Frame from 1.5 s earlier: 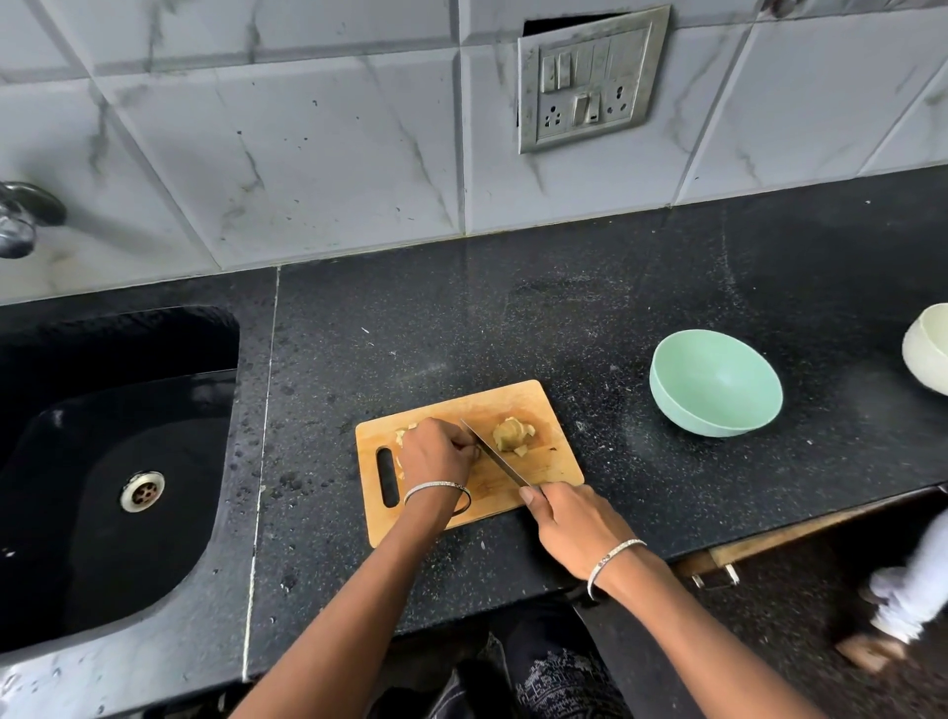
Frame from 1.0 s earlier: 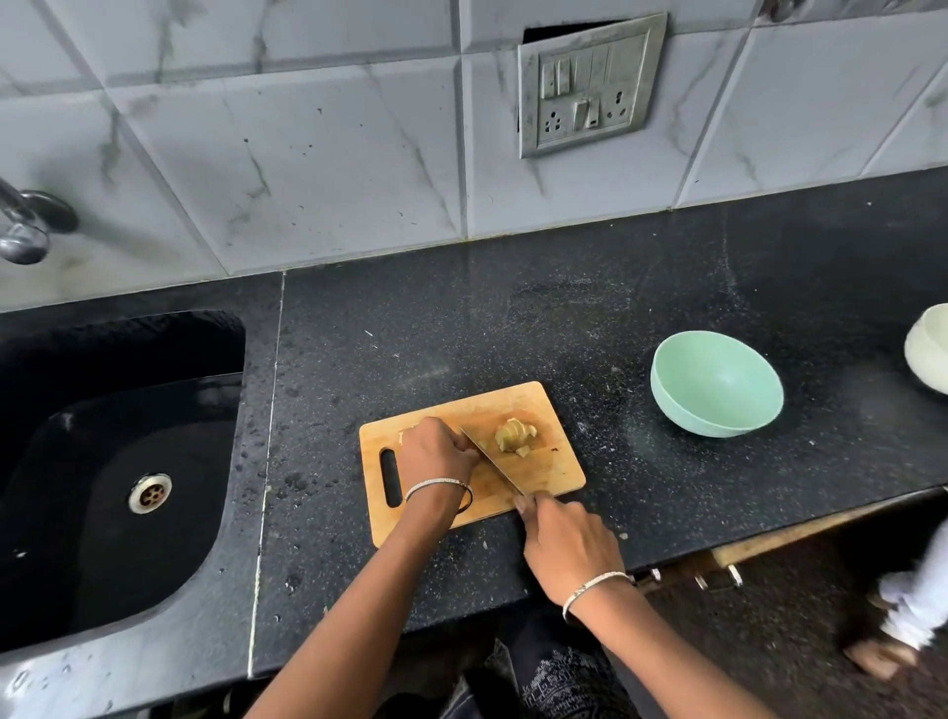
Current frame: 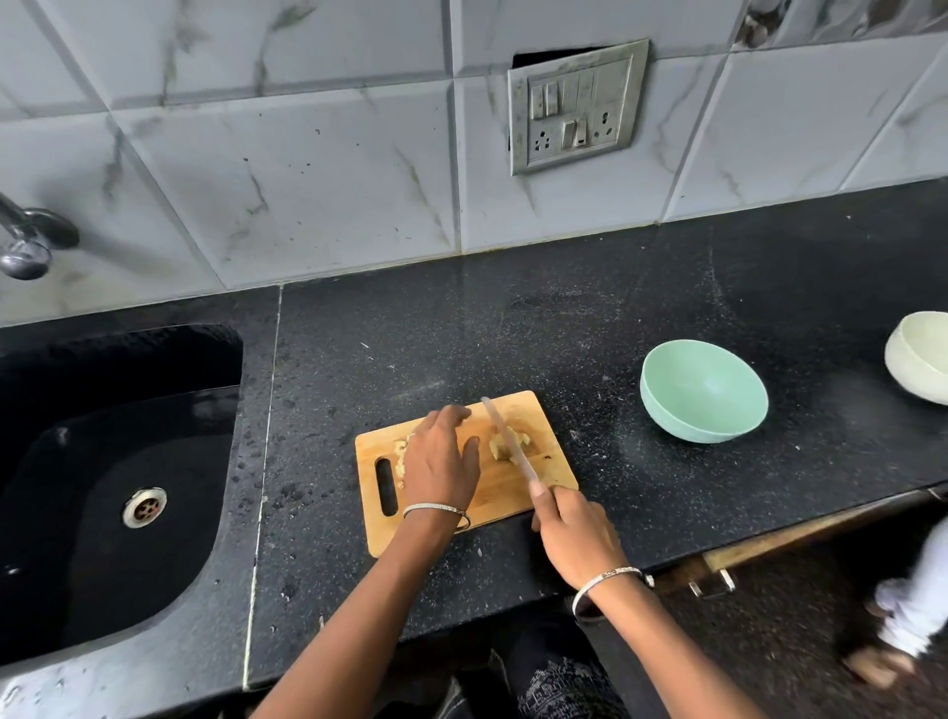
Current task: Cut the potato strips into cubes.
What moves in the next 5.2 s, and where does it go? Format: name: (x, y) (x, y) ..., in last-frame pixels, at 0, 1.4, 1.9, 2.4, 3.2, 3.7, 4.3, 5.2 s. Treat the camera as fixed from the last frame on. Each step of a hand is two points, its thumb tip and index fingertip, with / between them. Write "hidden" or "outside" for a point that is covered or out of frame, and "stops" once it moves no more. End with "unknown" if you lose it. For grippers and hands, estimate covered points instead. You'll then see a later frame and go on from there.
kitchen knife with black handle: (526, 465) (512, 483) (508, 481) (508, 484) (503, 485) (509, 494) (502, 474) (511, 498)
left hand: (474, 437)/(469, 415) (488, 465)/(477, 445) (485, 467)/(477, 449) (489, 473)/(471, 449) (479, 468)/(475, 455) (466, 451)/(463, 458) (465, 462)/(456, 446) (468, 463)/(465, 467)
right hand: (537, 477)/(539, 521) (521, 497)/(528, 528) (516, 491)/(525, 517) (520, 492)/(526, 523) (513, 494)/(523, 518) (523, 497)/(531, 545) (513, 485)/(518, 532) (522, 511)/(532, 549)

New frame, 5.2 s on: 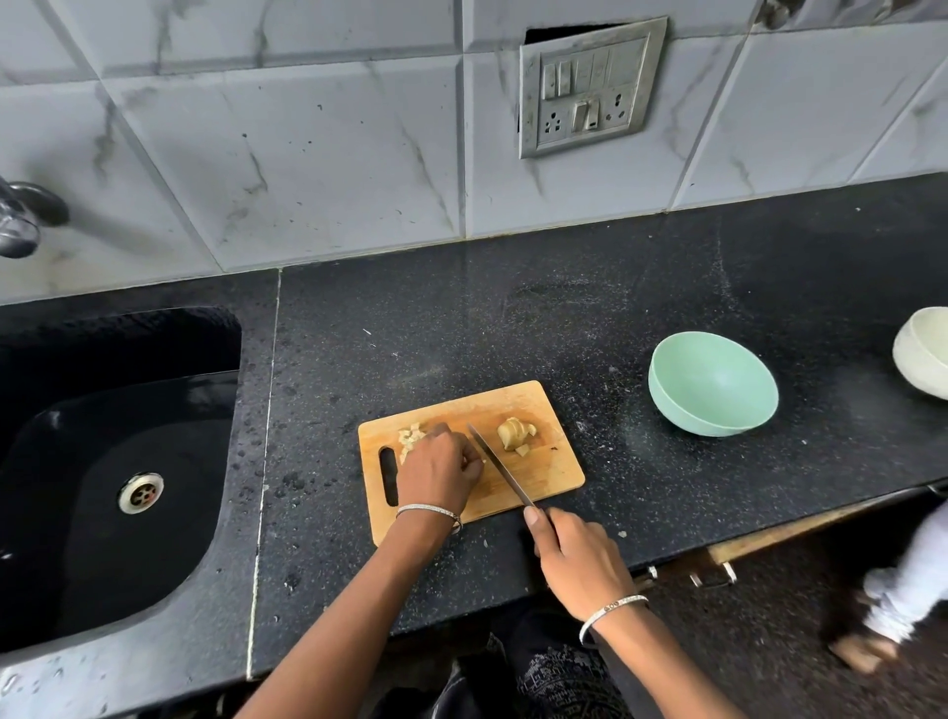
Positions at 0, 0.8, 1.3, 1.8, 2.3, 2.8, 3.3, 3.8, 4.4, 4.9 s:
kitchen knife with black handle: (518, 489) (516, 488) (516, 488) (555, 443) (548, 461) (541, 467) (538, 470) (527, 470) (519, 469) (519, 464)
left hand: (474, 454)/(470, 458) (482, 443)/(474, 449) (457, 431)/(460, 427) (510, 441)/(502, 418) (513, 441)/(502, 429) (512, 444)/(501, 432) (508, 445)/(496, 434) (487, 452)/(485, 430) (501, 451)/(487, 433) (496, 450)/(486, 434)
right hand: (531, 504)/(539, 541) (523, 501)/(532, 540) (525, 500)/(536, 540) (568, 462)/(562, 510) (559, 477)/(558, 519) (549, 480)/(554, 519) (549, 483)/(553, 523) (536, 486)/(543, 522) (527, 484)/(532, 516) (531, 475)/(533, 502)

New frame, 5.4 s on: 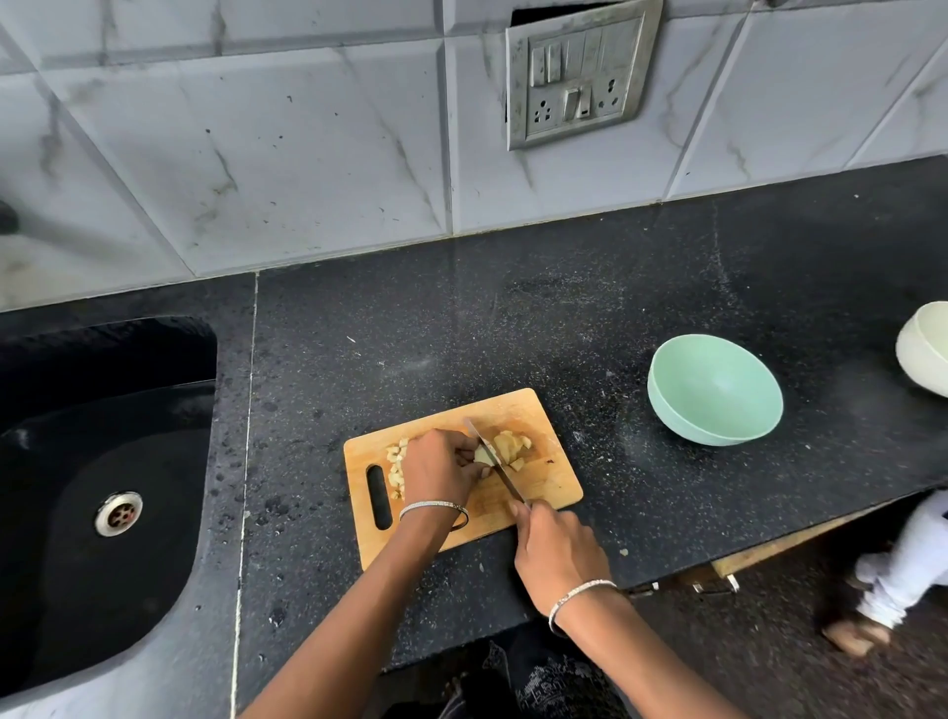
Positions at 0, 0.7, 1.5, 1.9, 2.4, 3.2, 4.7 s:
kitchen knife with black handle: (510, 485) (508, 493) (506, 493) (517, 480) (513, 488) (558, 458) (515, 492)
left hand: (489, 469)/(477, 447) (481, 469)/(471, 449) (477, 461)/(476, 455) (466, 455)/(462, 440) (450, 456)/(446, 432) (523, 449)/(510, 425) (485, 469)/(482, 453)
right hand: (515, 497)/(526, 517) (518, 503)/(524, 531) (511, 502)/(522, 534) (530, 501)/(532, 535) (522, 505)/(528, 534) (572, 480)/(574, 521) (522, 503)/(530, 525)

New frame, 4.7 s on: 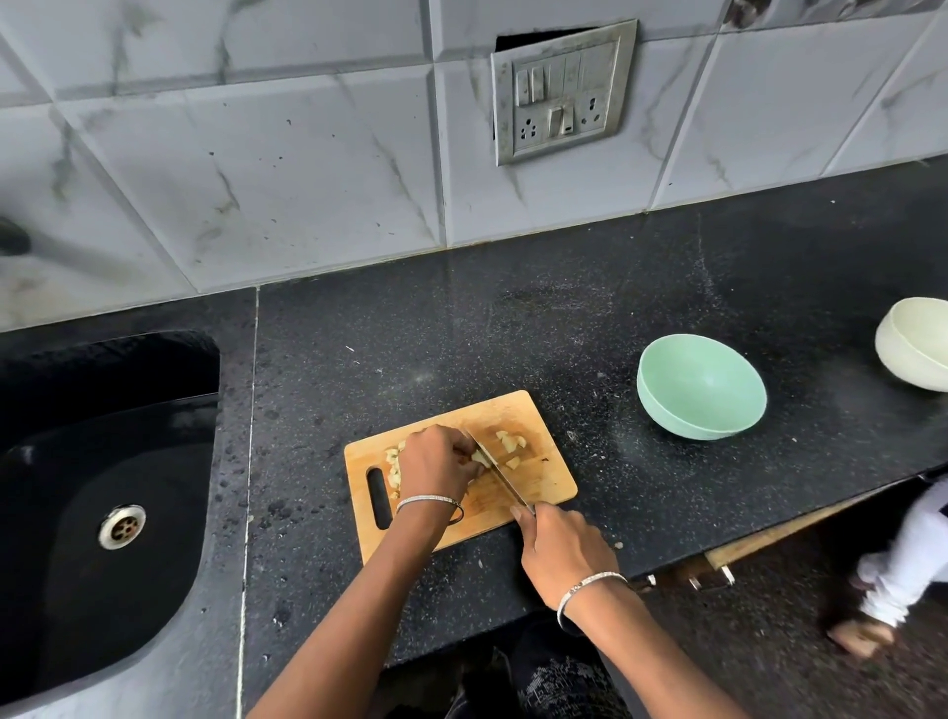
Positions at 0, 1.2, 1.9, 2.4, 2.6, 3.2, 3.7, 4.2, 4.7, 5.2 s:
kitchen knife with black handle: (511, 489) (502, 488) (518, 478) (513, 496) (528, 495) (542, 494) (567, 470) (563, 474) (527, 485) (517, 481)
bunch of cut potato pieces: (487, 454) (484, 455) (492, 450) (463, 476) (477, 468) (470, 462) (503, 441) (500, 446) stops
left hand: (482, 468)/(478, 453) (474, 461)/(472, 453) (451, 448)/(462, 429) (452, 445)/(464, 446) (472, 458)/(498, 443) (453, 446)/(473, 435) (489, 430)/(497, 417) (499, 447)/(492, 435) (496, 454)/(490, 431) (494, 456)/(491, 441)
right hand: (518, 499)/(527, 521) (511, 501)/(520, 528) (528, 493)/(539, 519) (527, 507)/(543, 528) (539, 504)/(556, 518) (555, 516)/(586, 534) (578, 503)/(606, 527) (571, 508)/(603, 539) (542, 497)/(540, 537) (529, 496)/(529, 532)

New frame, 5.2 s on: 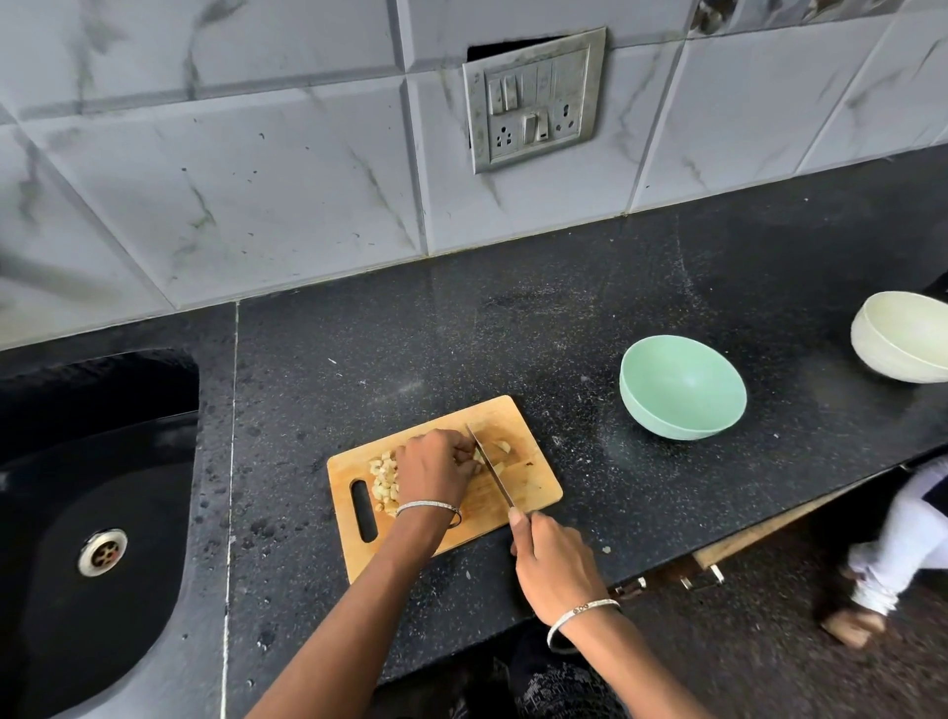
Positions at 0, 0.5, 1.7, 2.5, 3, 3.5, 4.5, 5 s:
kitchen knife with black handle: (502, 489) (499, 485) (493, 493) (528, 480) (523, 485) (516, 487) (543, 462) (541, 476)
bunch of cut potato pieces: (480, 455) (478, 455) (468, 458) (390, 484) stops
left hand: (480, 465)/(476, 450) (479, 468)/(475, 454) (445, 454)/(452, 453) (493, 463)/(488, 452) (495, 461)/(493, 448) (490, 458)/(488, 452) (475, 439)/(479, 436) (491, 445)/(492, 437)
right hand: (514, 504)/(515, 540) (513, 497)/(516, 532) (508, 507)/(512, 536) (543, 496)/(546, 530) (538, 498)/(540, 539) (529, 499)/(532, 538) (555, 484)/(552, 520) (557, 493)/(556, 531)

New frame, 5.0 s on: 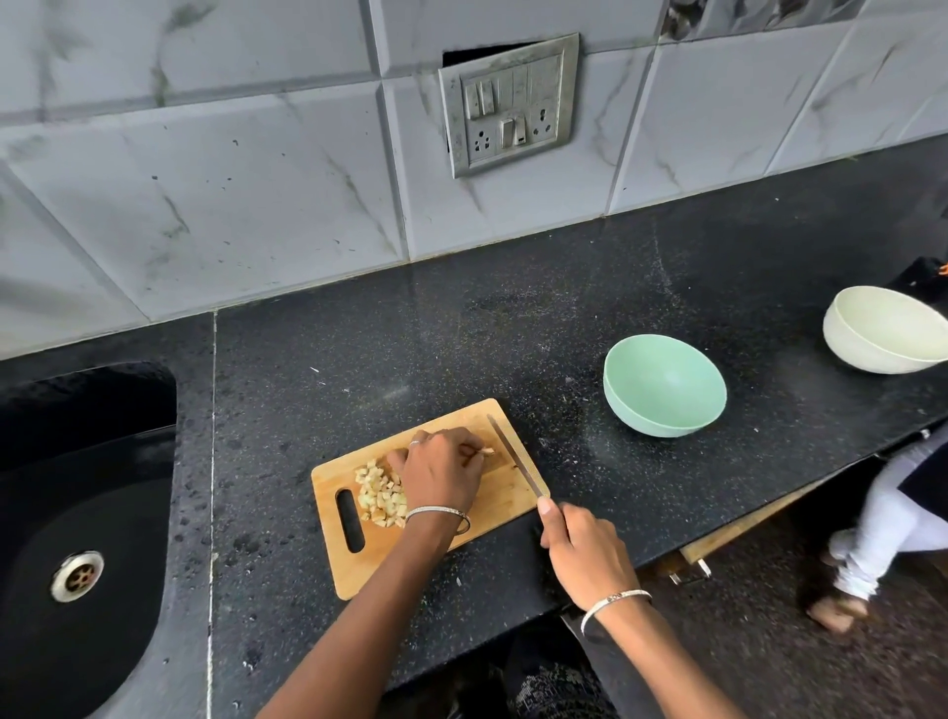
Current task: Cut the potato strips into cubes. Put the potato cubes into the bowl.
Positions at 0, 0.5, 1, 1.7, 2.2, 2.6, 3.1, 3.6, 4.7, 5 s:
kitchen knife with black handle: (529, 479) (514, 484) (506, 483) (500, 489) (509, 480) (493, 481) (520, 464) (518, 433) (544, 441) (544, 441)
bunch of cut potato pieces: (381, 494) (381, 494) (381, 494) (381, 494) (431, 488) (418, 491) (430, 485) (418, 490) (402, 492) (398, 492)
left hand: (478, 449)/(479, 442) (485, 450)/(477, 440) (473, 449)/(470, 445) (466, 451)/(469, 456) (425, 434)/(428, 439) (401, 470)/(404, 465) (438, 481)/(426, 468) (382, 478)/(401, 470) (407, 533)/(356, 469) (413, 526)/(376, 467)
right hand: (545, 495)/(545, 533) (526, 495)/(533, 534) (516, 496)/(527, 538) (508, 500)/(520, 524) (518, 493)/(528, 524) (505, 496)/(514, 539) (528, 484)/(547, 506) (494, 476)/(504, 456) (456, 455)/(457, 463) (415, 458)/(392, 446)

